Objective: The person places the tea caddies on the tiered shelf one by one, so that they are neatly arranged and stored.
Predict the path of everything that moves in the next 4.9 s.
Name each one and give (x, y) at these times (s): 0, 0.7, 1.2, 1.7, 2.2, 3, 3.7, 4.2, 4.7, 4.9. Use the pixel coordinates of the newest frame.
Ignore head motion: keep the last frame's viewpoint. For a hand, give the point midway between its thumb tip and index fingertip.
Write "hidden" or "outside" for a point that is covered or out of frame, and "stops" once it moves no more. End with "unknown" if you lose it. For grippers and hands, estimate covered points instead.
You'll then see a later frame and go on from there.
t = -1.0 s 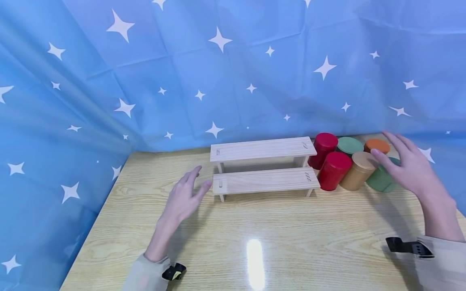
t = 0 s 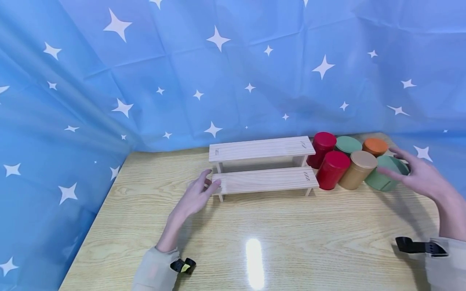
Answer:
green tea caddy: (385, 174) (384, 173) (385, 171) (401, 157) (400, 147) (360, 148) (323, 158) (294, 168) (266, 174) (260, 175)
right hand: (391, 155) (395, 165) (396, 161) (413, 149) (417, 137) (373, 139) (331, 151) (300, 161) (271, 169) (264, 170)

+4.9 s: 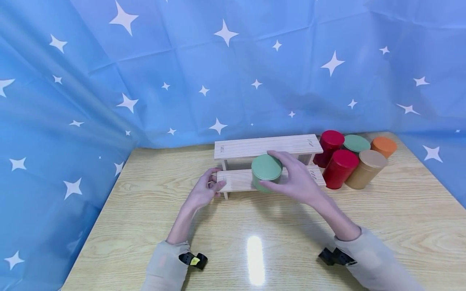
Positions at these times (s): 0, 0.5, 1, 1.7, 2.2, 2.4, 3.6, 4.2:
green tea caddy: (267, 173) (251, 175) (244, 174) stops
right hand: (270, 168) (254, 169) (246, 168) (244, 166) (252, 160) (261, 157) (318, 145) (349, 147)

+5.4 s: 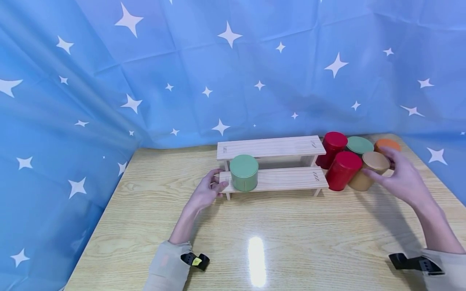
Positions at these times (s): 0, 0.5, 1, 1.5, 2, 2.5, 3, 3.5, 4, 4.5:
gold tea caddy: (369, 171) (371, 169) (385, 160) (393, 149) (375, 147) (344, 154) (318, 160) (294, 166) (280, 168) (278, 167)
right hand: (375, 161) (380, 163) (395, 152) (407, 141) (387, 141) (354, 149) (327, 154) (301, 159) (286, 160) (284, 161)

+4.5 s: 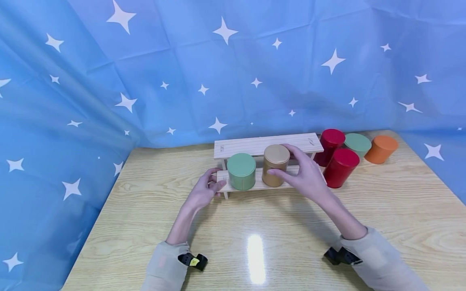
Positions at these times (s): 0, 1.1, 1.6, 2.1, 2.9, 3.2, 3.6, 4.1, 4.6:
red tea caddy: (341, 167) (341, 167) (341, 167) (341, 167) (341, 168) (341, 168) (343, 165) (344, 159) (332, 163)
right hand: (281, 159) (302, 155) (322, 154) (345, 152) (348, 159) (348, 160) (350, 157) (353, 152) (342, 157)

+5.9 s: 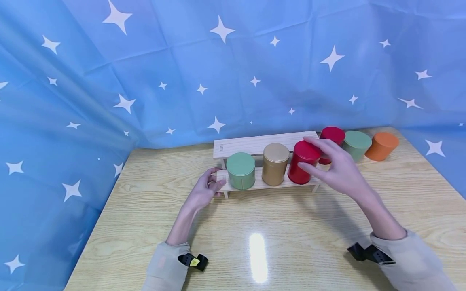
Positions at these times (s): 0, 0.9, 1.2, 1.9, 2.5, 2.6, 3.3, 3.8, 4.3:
right hand: (310, 153) (314, 151) (323, 147) (357, 137) (383, 137) (386, 136) (400, 138) (394, 140) (392, 141)

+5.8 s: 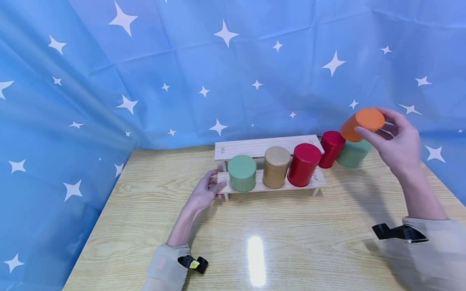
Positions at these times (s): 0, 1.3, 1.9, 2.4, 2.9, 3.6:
orange tea caddy: (363, 124) (274, 122) (247, 129) (237, 134) (237, 138) (236, 140)
right hand: (372, 121) (281, 117) (253, 124) (241, 128) stops

